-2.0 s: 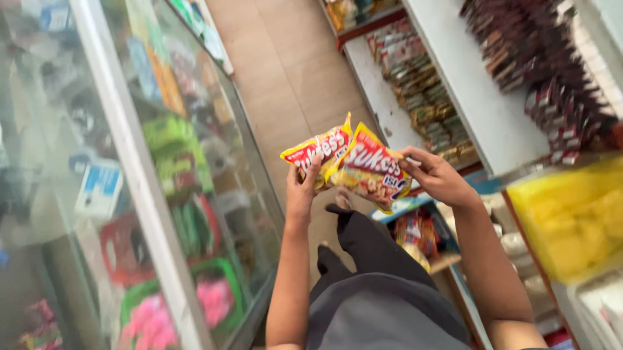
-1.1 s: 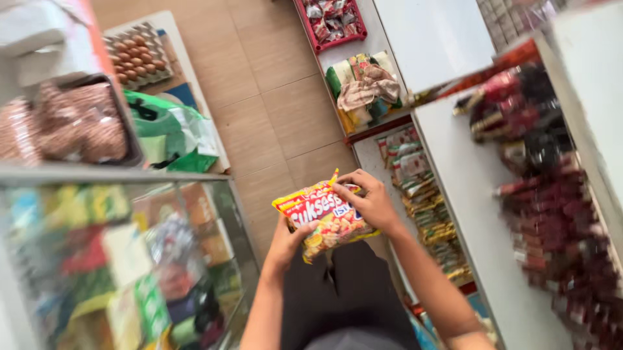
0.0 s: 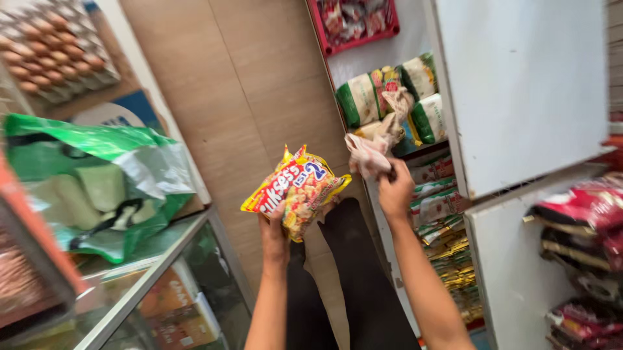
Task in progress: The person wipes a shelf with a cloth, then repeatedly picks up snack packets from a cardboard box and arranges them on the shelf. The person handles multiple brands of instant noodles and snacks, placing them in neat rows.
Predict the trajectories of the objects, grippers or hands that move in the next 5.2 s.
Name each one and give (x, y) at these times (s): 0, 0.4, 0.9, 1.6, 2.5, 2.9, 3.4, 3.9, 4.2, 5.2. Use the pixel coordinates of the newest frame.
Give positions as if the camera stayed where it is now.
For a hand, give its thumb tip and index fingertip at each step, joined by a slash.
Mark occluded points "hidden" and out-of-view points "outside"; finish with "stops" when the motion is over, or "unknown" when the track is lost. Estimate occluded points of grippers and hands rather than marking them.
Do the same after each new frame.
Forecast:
yellow Sukses's noodle packet: (300, 192) (374, 253) outside outside outside stops
yellow Sukses's noodle packet: (282, 167) (346, 230) outside outside outside stops
checkered cloth: (380, 141) (506, 317) outside outside outside outside outside outside outside outside
left hand: (280, 205)/(274, 188) (363, 297)/(335, 246) outside outside outside outside outside outside outside outside
right hand: (381, 171)/(383, 163) outside outside outside outside outside outside outside outside outside

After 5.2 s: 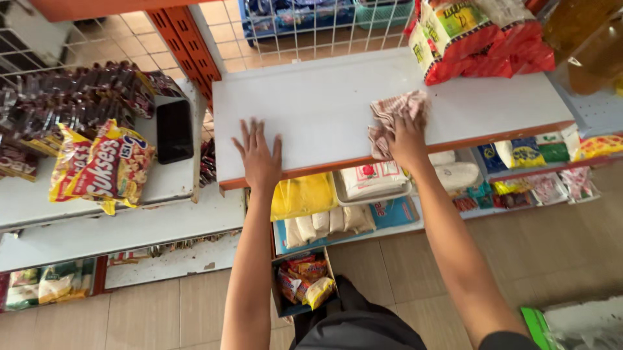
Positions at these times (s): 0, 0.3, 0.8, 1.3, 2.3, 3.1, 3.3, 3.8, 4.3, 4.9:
checkered cloth: (397, 119) (386, 115) (363, 101) (305, 120) (278, 122) (401, 98) (398, 91) (291, 79) (214, 117) (297, 109)
left hand: (278, 134)/(261, 118) (281, 136)/(256, 118) (272, 138)/(252, 116) (263, 141)/(257, 120) (260, 141)/(245, 118) (263, 141)/(252, 123) (265, 142)/(254, 125) (260, 145)/(246, 120) (253, 150)/(227, 119) (264, 151)/(254, 121)
right hand: (387, 133)/(396, 112) (375, 128)/(391, 96) (344, 112)/(350, 97) (307, 143)/(304, 115) (275, 145)/(271, 125) (393, 107)/(398, 93) (389, 99)/(395, 84) (287, 100)/(283, 84) (222, 144)/(204, 133) (294, 119)/(292, 100)

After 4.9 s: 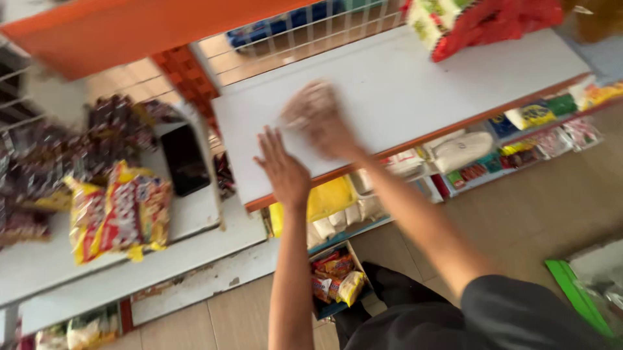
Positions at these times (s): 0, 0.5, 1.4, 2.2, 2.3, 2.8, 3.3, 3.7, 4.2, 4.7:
checkered cloth: (311, 109) (346, 100) (516, 57) (585, 42) (552, 53) (574, 62) (486, 142) (446, 135) stops
left hand: (288, 159)/(274, 130) (277, 144)/(252, 125) (422, 86)/(404, 80) (413, 96)/(406, 85) (413, 97)/(408, 85) (414, 99)/(408, 88) (409, 100)/(405, 91) (405, 109)/(399, 98) (303, 219)/(290, 210) (106, 244)/(63, 247)
right hand: (310, 119)/(305, 100) (348, 124)/(334, 109) (503, 73)/(503, 67) (569, 54)/(571, 46) (537, 71)/(537, 63) (581, 77)/(580, 58) (501, 132)/(504, 124) (447, 163)/(447, 148) (360, 214)/(349, 200) (197, 265)/(182, 239)

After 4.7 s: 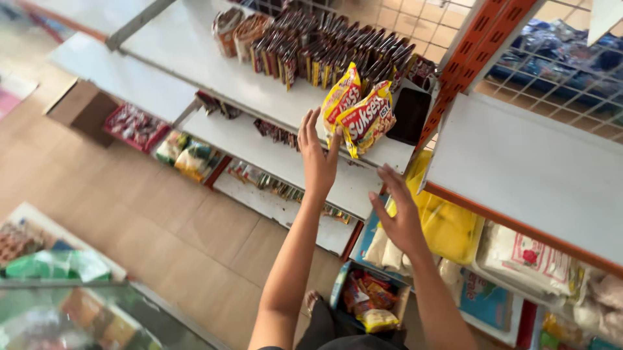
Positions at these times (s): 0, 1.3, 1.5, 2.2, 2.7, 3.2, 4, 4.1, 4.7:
yellow Sukses's noodle packet: (368, 121) (429, 201) (461, 205) (510, 184) (501, 161) (505, 88) (500, 89) stops
yellow Sukses's noodle packet: (343, 97) (343, 97) (343, 97) (343, 97) (343, 97) (343, 97) (343, 97) (343, 97) (355, 117)
left hand: (338, 130)/(316, 110) (402, 170)/(409, 160) (439, 171)/(445, 165) (477, 153)/(478, 143) (458, 164)/(460, 141) (447, 166)/(460, 137) (449, 168)/(445, 139) (435, 164)/(423, 135) (354, 140)/(334, 126)
right hand: (371, 196)/(379, 170) (474, 208)/(473, 193) (516, 219)/(515, 210) (571, 191)/(567, 183) (485, 178)/(569, 163) (489, 105)/(529, 99) (461, 159)/(491, 143) (461, 178)/(485, 163) (475, 221)/(478, 206)

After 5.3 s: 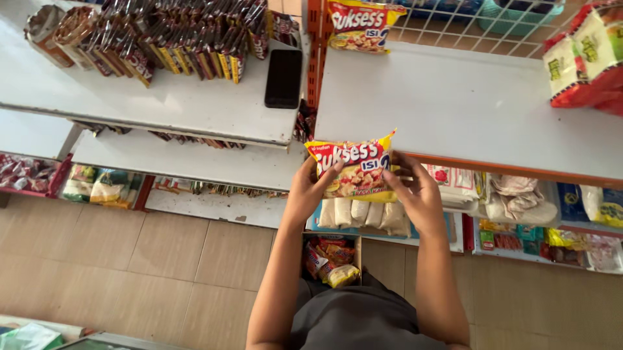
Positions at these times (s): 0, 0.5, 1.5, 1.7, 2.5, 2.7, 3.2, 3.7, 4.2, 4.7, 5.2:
yellow Sukses's noodle packet: (352, 169) (391, 109) (354, 54) (356, 51) (362, 46) stops
yellow Sukses's noodle packet: (342, 276) (342, 276) (342, 276) (342, 276) (342, 276) (342, 276) (342, 276) (340, 266) (332, 260) (367, 273) (352, 271)
left hand: (340, 165)/(336, 164) (339, 112)/(336, 100) (349, 121)/(341, 99) (348, 121)/(341, 98) (348, 124)/(344, 103) (350, 132)/(345, 111) (321, 264)/(307, 253) (327, 300)/(316, 290) (326, 301)/(318, 294) (371, 294)/(360, 272) (362, 285)/(354, 275)
right hand: (384, 177)/(392, 153) (396, 130)/(426, 105) (362, 70)/(389, 47) (362, 67)/(390, 45) (368, 119)/(386, 100) (372, 160)/(373, 146) (373, 236)/(375, 223) (345, 284)/(334, 273) (351, 262)/(345, 259) (396, 259)/(389, 253) (417, 273)/(400, 282)

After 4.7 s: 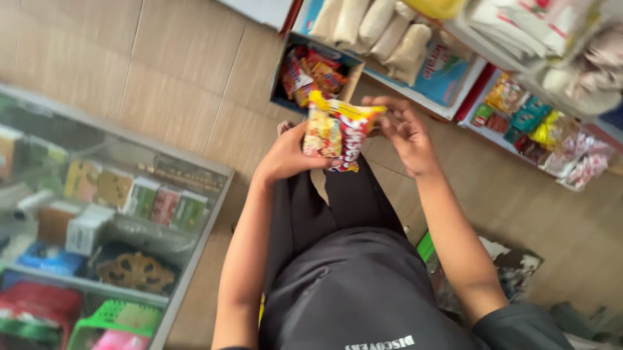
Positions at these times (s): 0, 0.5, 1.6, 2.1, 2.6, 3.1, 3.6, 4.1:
yellow Sukses's noodle packet: (338, 132) (319, 121) (447, 174) outside hidden outside outside hidden
left hand: (332, 161)/(327, 126) (323, 147)/(317, 127) (384, 147)/(371, 80) outside outside outside (346, 16)/outside (267, 91)/(275, 79)
right hand: (391, 124)/(383, 112) (399, 148)/(372, 151) (446, 158)/(494, 79) outside outside outside outside (351, 65)/(347, 56)

